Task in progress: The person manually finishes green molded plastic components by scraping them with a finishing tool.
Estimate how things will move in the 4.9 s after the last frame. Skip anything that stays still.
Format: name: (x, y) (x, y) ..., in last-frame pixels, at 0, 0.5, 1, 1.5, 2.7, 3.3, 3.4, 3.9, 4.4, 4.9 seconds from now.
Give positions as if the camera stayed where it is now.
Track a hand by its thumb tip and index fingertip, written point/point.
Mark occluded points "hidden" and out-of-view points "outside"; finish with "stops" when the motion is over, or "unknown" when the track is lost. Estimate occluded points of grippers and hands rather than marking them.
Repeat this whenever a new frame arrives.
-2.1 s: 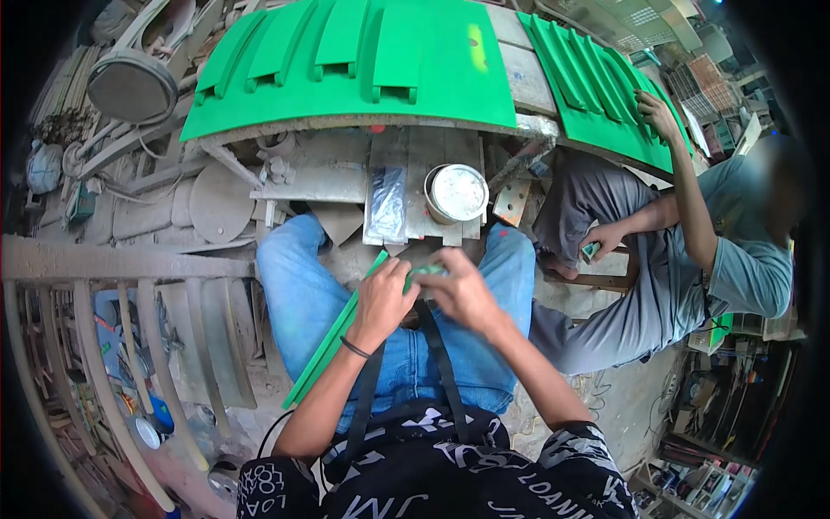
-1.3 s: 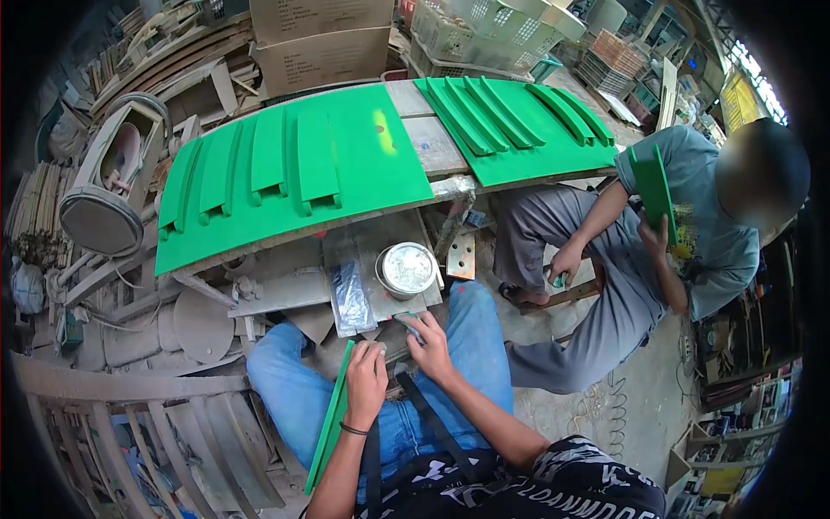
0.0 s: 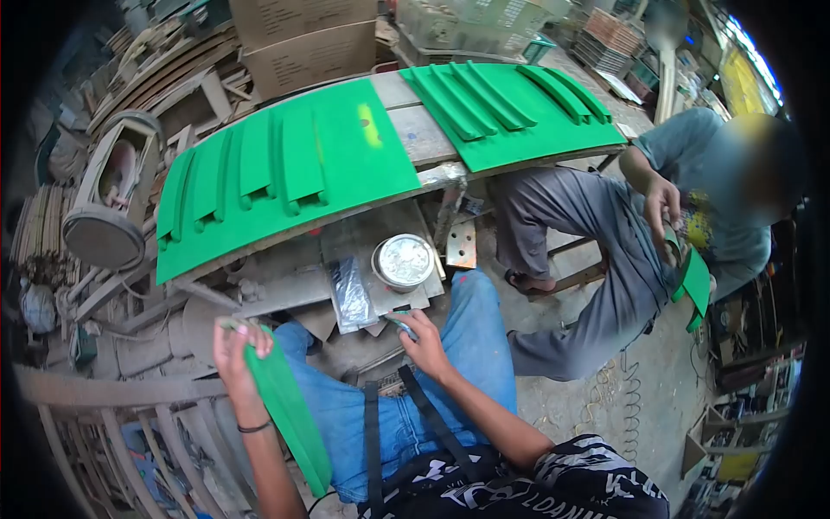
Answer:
green curved channel piece: (288, 405) (278, 408) (277, 407) (290, 411) (322, 397) (351, 375) (354, 373) (357, 358) (356, 346) (366, 353)
small folded sandpaper piece: (402, 324) (379, 330) (314, 341) (334, 349) (373, 355) (391, 340) (395, 332) (392, 303) (397, 276) (398, 278)
left hand: (248, 323)/(246, 329) (237, 333)/(236, 331) (245, 342)/(244, 332) (298, 398)/(272, 363) (351, 401)/(302, 367) (371, 401)/(333, 375) (367, 393)/(335, 374) (365, 406)/(356, 393) (359, 398)/(345, 366) (344, 353)/(357, 332)
right hand: (403, 334)/(394, 316) (377, 338)/(366, 322) (302, 355)/(297, 320) (322, 374)/(314, 331) (370, 366)/(356, 349) (370, 358)/(378, 323) (373, 349)/(382, 314) (365, 321)/(382, 281) (374, 289)/(390, 251) (376, 288)/(387, 258)

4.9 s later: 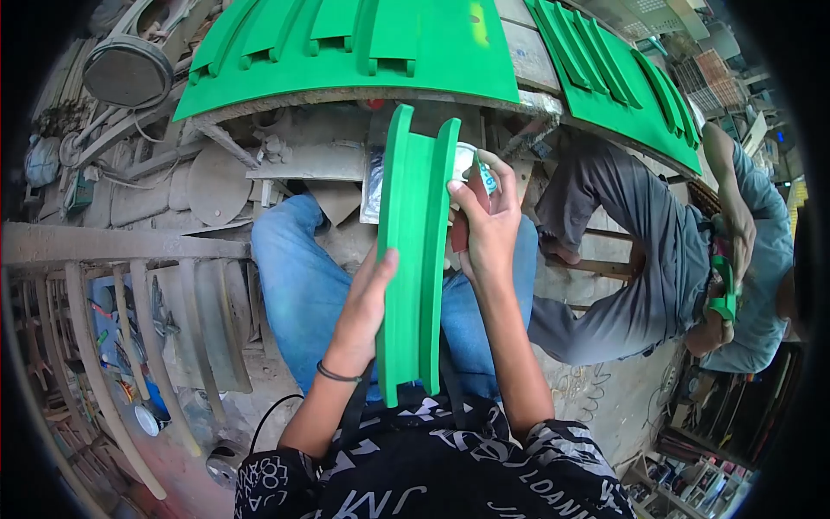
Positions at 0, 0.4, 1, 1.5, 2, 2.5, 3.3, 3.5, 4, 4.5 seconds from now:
green curved channel piece: (414, 253) (293, 202) (297, 202) (298, 206) (305, 161) (313, 177) (291, 183) (289, 181) (299, 188) (304, 192)
small folded sandpaper piece: (482, 182) (468, 210) (346, 302) (355, 296) (488, 244) (441, 239) (445, 258) (434, 256) (424, 280) (417, 291)
left hand: (392, 245)/(406, 225) (252, 164)/(305, 147) (253, 174)/(299, 154) (256, 187)/(288, 168) (261, 141)/(313, 126) (254, 144)/(306, 133) (237, 154)/(291, 140) (238, 153)/(290, 139) (248, 155)/(302, 146) (261, 150)/(315, 149)
right hand: (455, 183)/(476, 155) (450, 226)/(451, 192) (335, 316)/(313, 275) (346, 307)/(334, 274) (474, 259)/(472, 229) (435, 258)/(421, 230) (445, 278)/(423, 250) (440, 282)/(416, 257) (440, 293)/(412, 270) (431, 315)/(400, 300)

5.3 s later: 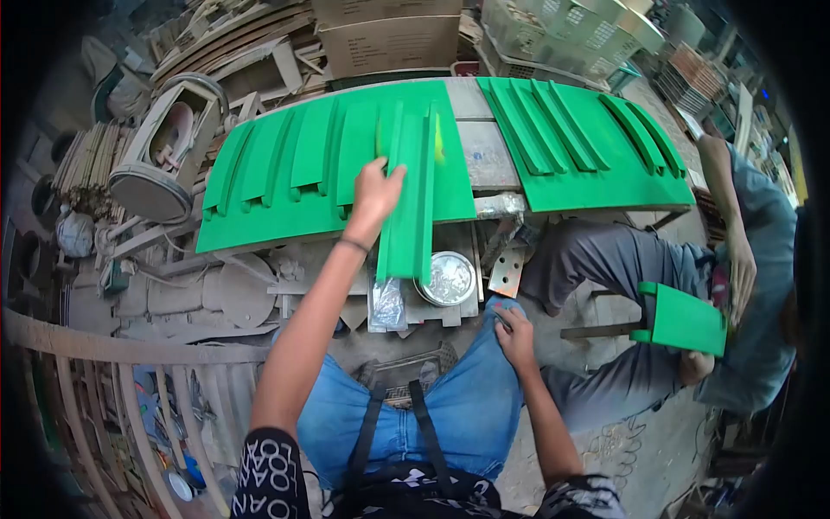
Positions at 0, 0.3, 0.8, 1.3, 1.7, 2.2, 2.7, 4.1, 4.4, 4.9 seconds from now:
green curved channel piece: (409, 195) (433, 133) (429, 140) stops
green curved channel piece: (355, 149) (355, 149) (355, 149) (356, 136) (353, 132) (344, 232) (338, 288) (349, 325) (338, 320) (362, 334)
small folded sandpaper piece: (503, 320) hidden hidden hidden hidden (498, 316) (470, 329) (363, 294) (342, 405) (410, 221)
left hand: (402, 168)/(385, 159) (421, 120)/(407, 114) (418, 133)/(409, 132) (378, 167)/(355, 144) (365, 150)/(340, 130) (307, 268)/(341, 221) (304, 348)/(321, 285) (304, 347)/(358, 324) (295, 344)/(342, 327) (316, 358)/(377, 341)
right hand: (497, 325)/(495, 311) (502, 321)/(504, 304) (494, 320)/(495, 304) (493, 321)/(494, 308) (494, 322)/(497, 309) (496, 325)/(502, 311) (472, 343)/(471, 327) (397, 315)/(352, 311) (378, 409)/(333, 413) (455, 241)/(407, 227)

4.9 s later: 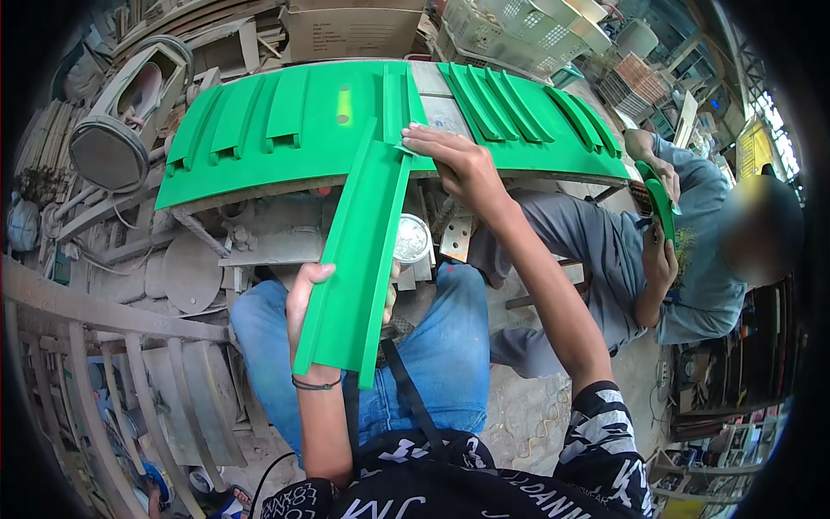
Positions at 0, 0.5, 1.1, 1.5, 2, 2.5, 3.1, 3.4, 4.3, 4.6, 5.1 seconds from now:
green curved channel piece: (355, 253) (359, 252) (368, 252) (323, 232) (290, 313) stops
small folded sandpaper piece: (407, 144) (420, 143) (452, 128) (455, 251) (364, 163) (337, 139) (356, 165) (349, 143) (364, 162) (361, 142) (345, 143)
left hand: (323, 261)/(382, 244) (320, 261)/(385, 247) (329, 265)/(378, 246) (303, 270)/(316, 230) (278, 343)/(288, 316) unknown
right hand: (443, 165)/(407, 146) (453, 174)/(418, 148) (480, 164)/(454, 129) (452, 260)/(451, 237) (360, 167)/(353, 154) (340, 141)/(333, 137) (359, 164)/(348, 159) (351, 146)/(342, 139) (371, 162)/(362, 157) (361, 149)/(354, 142) (350, 146)/(343, 140)

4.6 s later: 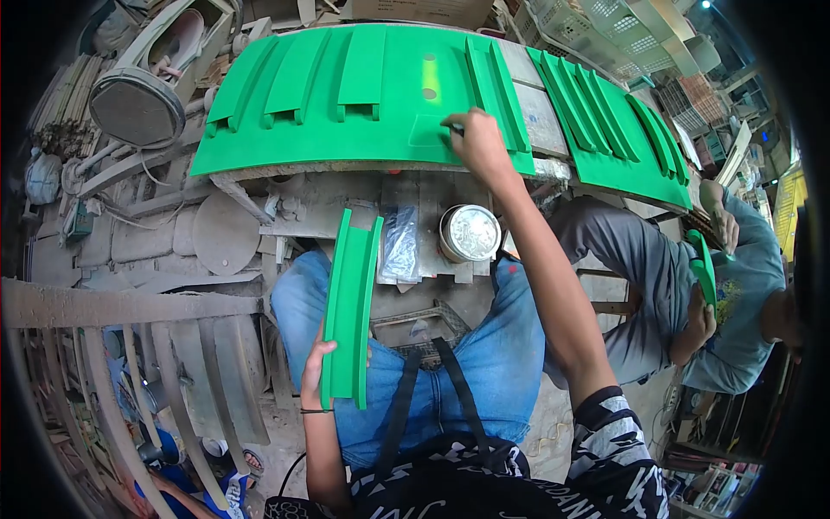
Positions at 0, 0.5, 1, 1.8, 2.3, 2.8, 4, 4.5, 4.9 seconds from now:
small folded sandpaper piece: (455, 127) (432, 124) (418, 129) (427, 137) (448, 114) (448, 157) (429, 144) (451, 134) (448, 127)
right hand: (454, 135)/(445, 125) (438, 128)/(429, 119) (425, 132)/(415, 123) (428, 139)/(419, 133) (454, 120)/(442, 112) (454, 158)/(444, 148) (431, 146)/(423, 136) (448, 137)/(441, 128) (450, 129)/(442, 120)

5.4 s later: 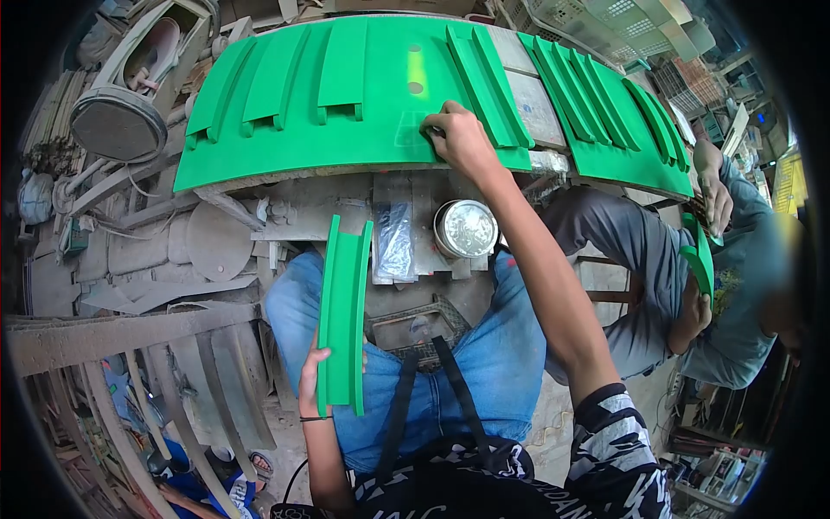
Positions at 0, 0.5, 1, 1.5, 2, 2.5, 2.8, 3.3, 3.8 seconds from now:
small folded sandpaper piece: (433, 132) (428, 133) (450, 154) (416, 145) (424, 131) (415, 150) (451, 101) (430, 136) (442, 84)
right hand: (434, 132)/(425, 123) (432, 133)/(424, 123) (447, 157)/(440, 137) (414, 157)/(412, 134) (424, 142)/(420, 117) (420, 159)/(413, 145) (447, 105)/(437, 91) (435, 138)/(424, 126) (431, 95)/(435, 76)

